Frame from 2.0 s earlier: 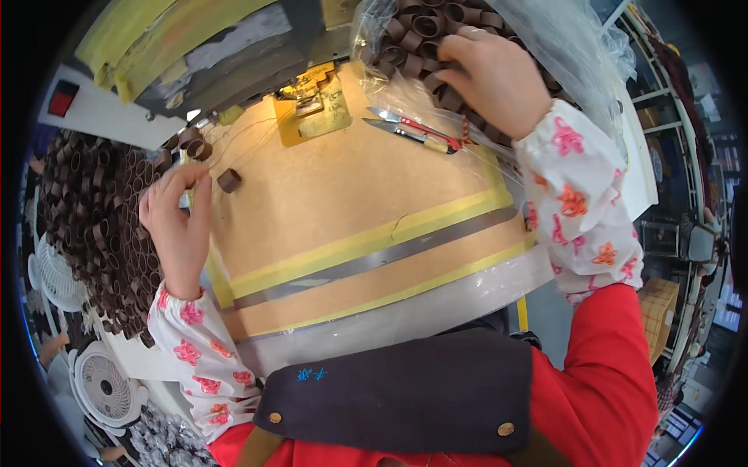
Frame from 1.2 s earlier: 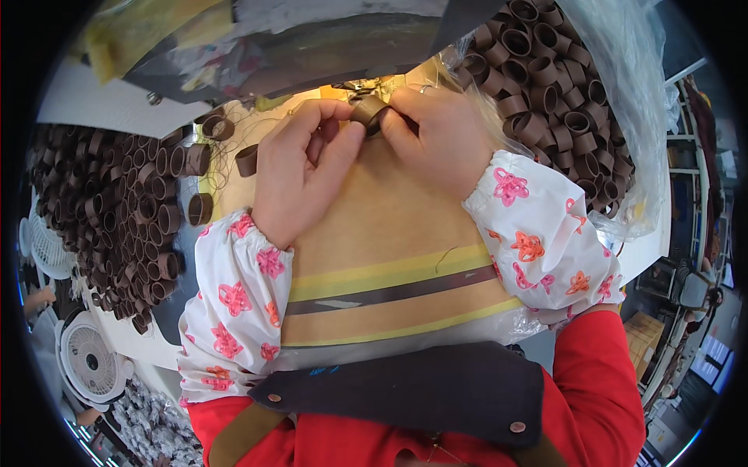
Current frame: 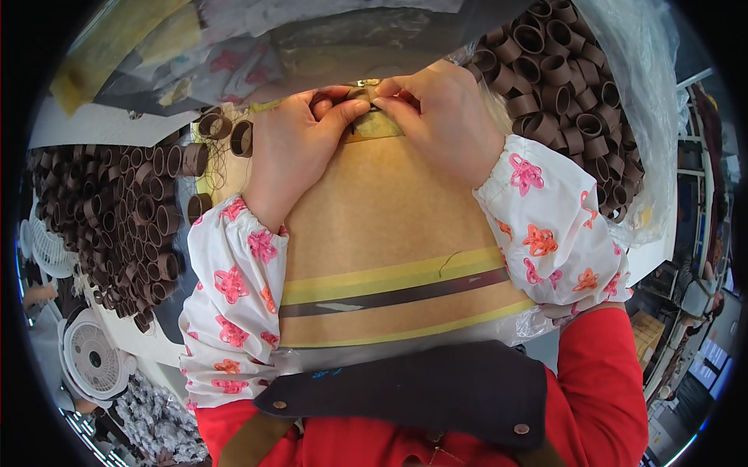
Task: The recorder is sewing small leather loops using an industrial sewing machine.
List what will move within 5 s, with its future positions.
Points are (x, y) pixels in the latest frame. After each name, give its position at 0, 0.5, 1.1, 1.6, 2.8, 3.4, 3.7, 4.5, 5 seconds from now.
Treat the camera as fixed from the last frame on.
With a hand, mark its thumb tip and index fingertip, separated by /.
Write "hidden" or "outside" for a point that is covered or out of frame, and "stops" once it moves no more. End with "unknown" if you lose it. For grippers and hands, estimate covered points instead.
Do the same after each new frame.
brown leather loop: (361, 100) (357, 97) (362, 92) (376, 130) (365, 95) (367, 95) (358, 96) (335, 102) (242, 118)
left hand: (360, 103)/(340, 101) (351, 101)/(332, 100) (360, 99)/(340, 94) (380, 153)/(358, 143) (359, 104)/(338, 96) (360, 99)/(337, 96) (354, 98)/(334, 96) (328, 132)/(306, 142) (237, 148)/(233, 129)
right hand: (388, 98)/(398, 95) (383, 98)/(393, 96) (386, 96)/(395, 93) (388, 139)/(392, 131) (387, 94)/(387, 86) (394, 95)/(394, 87) (387, 96)/(393, 94) (346, 123)/(359, 108) (535, 50)/(566, 52)

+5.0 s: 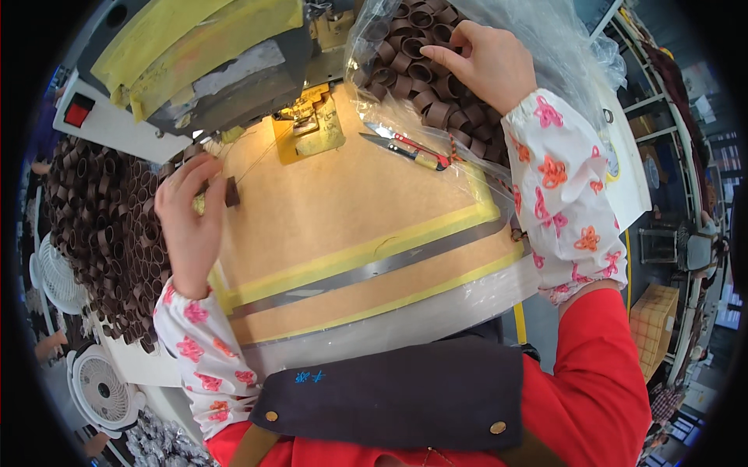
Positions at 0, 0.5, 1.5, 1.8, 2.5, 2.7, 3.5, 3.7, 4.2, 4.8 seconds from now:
brown leather loop: hidden (375, 93) (308, 138) (313, 138) (308, 127) (310, 129) (309, 129) (308, 125) (310, 154) (313, 140)
left hand: (219, 179)/(216, 165) (285, 138)/(280, 127) (307, 148)/(298, 139) (310, 143)/(299, 135) (306, 132)/(293, 134) (306, 134)/(293, 138) (306, 134)/(292, 138) (306, 130)/(293, 132) (322, 161)/(310, 160) (293, 153)/(291, 144)
right hand: (428, 55)/(460, 47) (384, 85)/(376, 81) (323, 145)/(319, 128) (328, 143)/(326, 135) (323, 126)/(331, 122) (325, 127)/(333, 122) (325, 128)/(332, 125) (322, 127)/(328, 121) (320, 156)/(318, 148) (319, 151)/(315, 141)

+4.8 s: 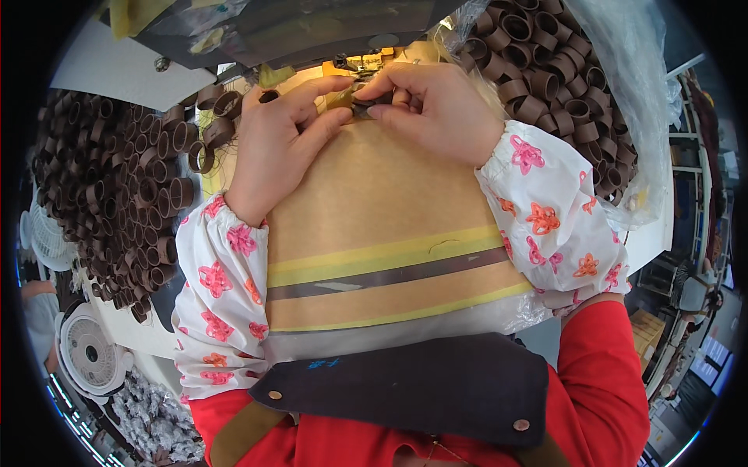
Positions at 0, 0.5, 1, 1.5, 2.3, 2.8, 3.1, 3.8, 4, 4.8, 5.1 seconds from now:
brown leather loop: (369, 100) (361, 81) (364, 81) (363, 84) (342, 100) (281, 117) (248, 129) stops
brown leather loop: hidden hidden hidden hidden hidden hidden hidden (366, 96) (362, 98) (378, 108) (365, 93)
left hand: (342, 111)/(339, 99) (358, 93)/(337, 89) (360, 89)/(336, 87) (356, 89)/(333, 87) (327, 122)/(310, 131) (276, 128)/(274, 95) (347, 100)/(330, 70) (362, 113)/(349, 97) (364, 118)/(351, 107) (365, 121)/(359, 95) (358, 109)/(348, 90)
right hand: (376, 115)/(372, 102) (393, 88)/(394, 85) (388, 85)/(390, 77) (392, 83)/(397, 85) (351, 109)/(362, 97) (483, 58)/(505, 52) (480, 61)/(499, 54) (390, 107)/(395, 87) (390, 100)/(392, 89) (385, 126)/(375, 99) (389, 103)/(387, 91)

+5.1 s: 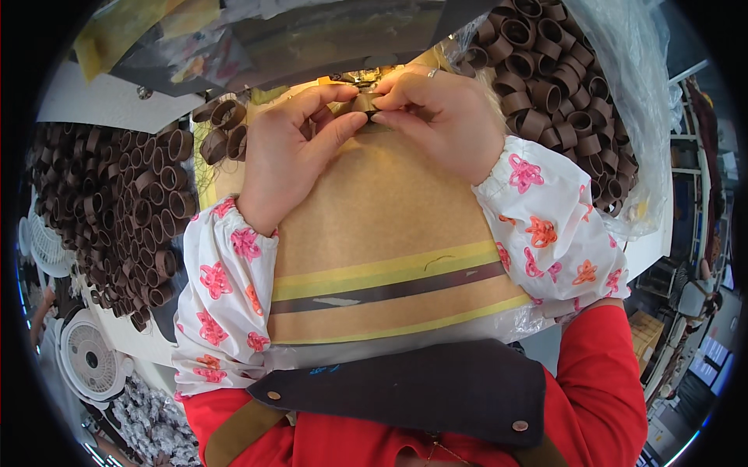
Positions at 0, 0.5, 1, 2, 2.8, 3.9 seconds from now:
brown leather loop: (362, 104) (361, 97) (364, 94) (359, 94) (356, 157) (357, 95)
left hand: (355, 120)/(345, 100) (357, 104)/(335, 95) (355, 101)/(337, 98) (354, 99)/(339, 91) (347, 115)/(362, 113) (350, 99)/(336, 93)
right hand: (387, 114)/(385, 102) (382, 98)/(377, 86) (386, 96)/(397, 93) (379, 96)/(390, 87) (371, 177)/(359, 165) (382, 98)/(389, 90)

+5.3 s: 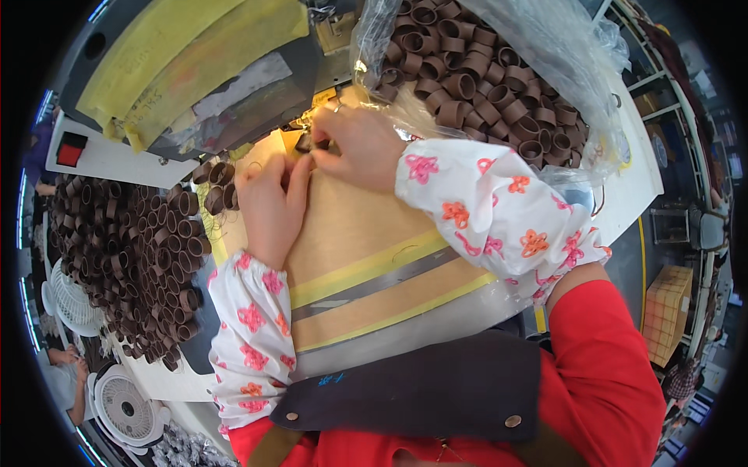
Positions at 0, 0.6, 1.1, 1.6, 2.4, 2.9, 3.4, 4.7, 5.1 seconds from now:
brown leather loop: (305, 142) (234, 194) stops
brown leather loop: hidden (485, 62) (328, 142) (318, 140) stops
left hand: (307, 163)/(294, 176) (294, 166)/(284, 138) (310, 150)/(299, 141) (318, 149)/(302, 143) (315, 143)/(302, 141) stops
right hand: (317, 149)/(324, 137) (488, 64)/(483, 51) (340, 140)/(339, 126) (339, 141)/(339, 135) (335, 130)/(343, 127) (333, 133)/(343, 130) (330, 133)/(337, 127) (341, 137)/(341, 133) (339, 132)/(340, 128)

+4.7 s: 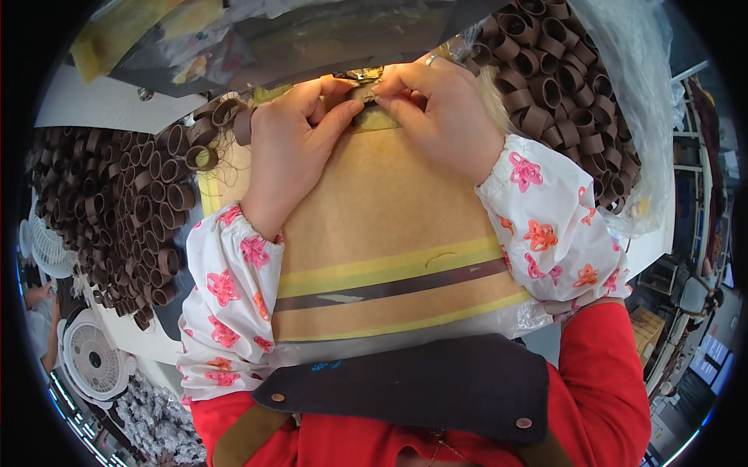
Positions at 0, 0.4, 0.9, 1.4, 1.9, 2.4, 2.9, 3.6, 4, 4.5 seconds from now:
brown leather loop: (365, 95) (363, 89) (361, 94) (371, 93) (336, 125) hidden hidden hidden hidden hidden
brown leather loop: hidden hidden hidden hidden hidden (533, 71) (379, 108) (367, 96) stops
left hand: (355, 103)/(342, 91) (354, 96)/(339, 91) (350, 95)/(335, 93) (362, 95)/(344, 94) (325, 148)/(312, 161) (332, 133)/(316, 85) (320, 99)/(316, 86) (362, 108)/(345, 96) (356, 98)/(340, 91) (356, 97)/(340, 92)
right hand: (394, 100)/(395, 96) (393, 94)/(396, 89) (389, 89)/(395, 91) (388, 92)/(391, 85) (376, 112)/(388, 99) (524, 67)/(537, 61) (385, 123)/(383, 95) (388, 106)/(393, 97) (383, 94)/(385, 86) (392, 92)/(399, 89)

